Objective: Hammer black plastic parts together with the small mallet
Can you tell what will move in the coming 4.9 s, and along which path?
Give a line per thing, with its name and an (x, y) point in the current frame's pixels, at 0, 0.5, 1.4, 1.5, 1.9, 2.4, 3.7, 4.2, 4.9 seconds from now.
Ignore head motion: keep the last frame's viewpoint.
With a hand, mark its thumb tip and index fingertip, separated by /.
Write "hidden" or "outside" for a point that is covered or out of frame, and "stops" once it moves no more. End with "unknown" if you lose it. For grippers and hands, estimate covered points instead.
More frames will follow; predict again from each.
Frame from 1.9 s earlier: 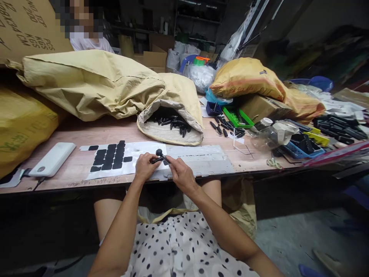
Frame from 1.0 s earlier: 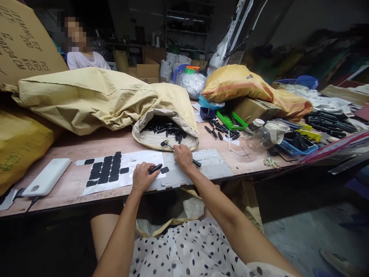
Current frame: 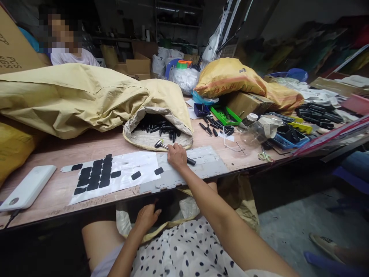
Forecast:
small mallet with black handle: (168, 149) (168, 150) (168, 149) (168, 148) (164, 155) (159, 167) (167, 150) stops
black plastic part: hidden (153, 130) (149, 165) (149, 168) (149, 168) (148, 168) (158, 192) hidden hidden
left hand: (158, 210)/(160, 204) (155, 133)/(151, 129) (147, 167)/(149, 165) (148, 170)/(149, 168) (150, 170)/(151, 167) (150, 170)/(151, 167) (157, 193)/(161, 190) (167, 215)/(170, 210) (160, 128)/(161, 126)
right hand: (169, 151)/(168, 148) (169, 152)/(168, 150) (169, 152)/(168, 149) (168, 151)/(168, 149) (168, 158)/(162, 152) (164, 172)/(158, 165) (168, 152)/(166, 148) (169, 152)/(167, 149) (168, 154)/(167, 153)

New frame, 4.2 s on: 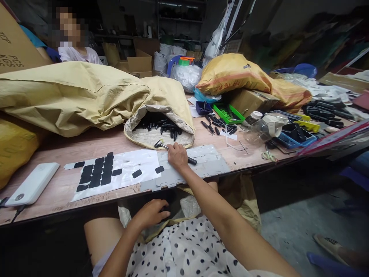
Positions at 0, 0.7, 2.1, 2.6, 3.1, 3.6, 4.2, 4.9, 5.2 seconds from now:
small mallet with black handle: (168, 148) (167, 150) (159, 166) (158, 167) (169, 148) stops
black plastic part: hidden hidden (147, 168) (146, 168) (150, 167) (149, 169) (157, 202) hidden hidden
left hand: (167, 213)/(170, 208) (161, 126)/(162, 124) (149, 169)/(148, 168) (148, 169)/(149, 167) (150, 168)/(149, 167) (148, 172)/(148, 170) (156, 203)/(159, 201) (158, 132)/(156, 133) (154, 134)/(153, 133)
right hand: (170, 150)/(167, 147) (168, 153)/(168, 151) (162, 172)/(156, 165) (164, 173)/(158, 166) (170, 149)/(167, 146) (169, 149)/(168, 148) stops

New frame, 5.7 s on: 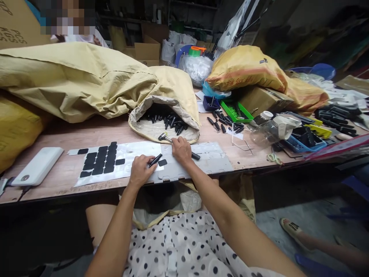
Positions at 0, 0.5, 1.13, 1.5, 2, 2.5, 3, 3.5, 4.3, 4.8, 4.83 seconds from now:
small mallet with black handle: (172, 142) (165, 158) (164, 161) (174, 139) (176, 141) (175, 140) (176, 140) (175, 141) (175, 141) (164, 158) (163, 159)
black plastic part: (155, 160) (154, 160) (153, 161) (155, 160) (155, 162) (155, 195) hidden hidden hidden hidden hidden
left hand: (153, 164)/(154, 159) (153, 163)/(154, 161) (152, 163)/(154, 161) (154, 163)/(154, 160) (153, 165)/(153, 162) (156, 196)/(158, 193) (178, 175)/(178, 176) (167, 127)/(166, 126) (152, 162)/(153, 159) stops
right hand: (173, 143)/(171, 142) (169, 162)/(162, 155) (170, 165)/(163, 158) (177, 142)/(173, 138) (176, 142)/(174, 139) (177, 142)/(175, 139) (177, 143)/(174, 140) (176, 143)/(175, 142) (177, 142)/(175, 141) (168, 163)/(161, 156) (168, 164)/(160, 157)

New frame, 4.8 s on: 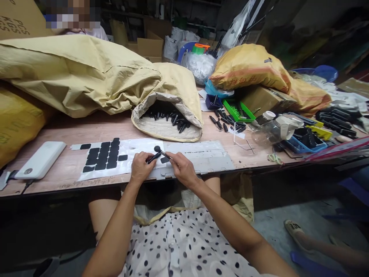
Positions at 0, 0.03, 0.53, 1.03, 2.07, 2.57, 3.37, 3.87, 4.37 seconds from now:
small mallet with black handle: (166, 155) (165, 156) (166, 156) (175, 138) (175, 138) (174, 138) (174, 143) (172, 140) (173, 139)
black plastic part: hidden hidden hidden hidden hidden hidden hidden (157, 147) (152, 158)
right hand: (170, 160)/(162, 153) (169, 161)/(162, 154) (171, 160)/(164, 153) (177, 139)/(174, 137) (176, 140)/(174, 138) stops

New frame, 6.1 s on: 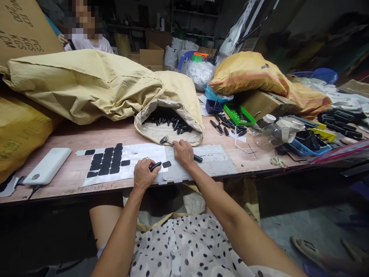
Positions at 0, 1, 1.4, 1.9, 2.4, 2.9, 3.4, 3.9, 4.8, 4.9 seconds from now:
small mallet with black handle: (174, 145) (173, 145) (173, 145) (172, 146) (172, 146) (172, 146) (172, 145) (174, 145) (162, 165) (162, 168)
right hand: (174, 146)/(172, 143) (173, 147)/(173, 146) (173, 147)/(173, 147) (172, 148)/(172, 147) (172, 148)/(173, 147) (172, 147)/(173, 147) (174, 147)/(173, 146) (175, 148)/(171, 144) (168, 171)/(160, 165) (168, 171)/(160, 166)

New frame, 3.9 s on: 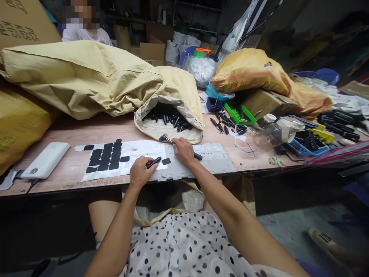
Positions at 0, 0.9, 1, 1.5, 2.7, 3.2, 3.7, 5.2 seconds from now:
small mallet with black handle: (173, 142) (161, 162) (161, 165) (168, 157) (172, 142) (171, 142) (170, 143) (164, 158)
black plastic part: (153, 162) (150, 163) (150, 163) (152, 162) (163, 193) (157, 193) hidden hidden
left hand: (154, 164)/(154, 162) (152, 165)/(153, 164) (152, 165)/(153, 164) (151, 165)/(152, 163) (164, 193)/(164, 192) (160, 199)/(162, 200) (164, 122)/(163, 122) (153, 165)/(153, 164)
right hand: (174, 145)/(171, 141) (167, 168)/(160, 162) (167, 168)/(159, 162) (171, 160)/(164, 154) (172, 143)/(171, 142) (172, 144)/(171, 142) (172, 145)/(170, 144) (169, 162)/(162, 156)

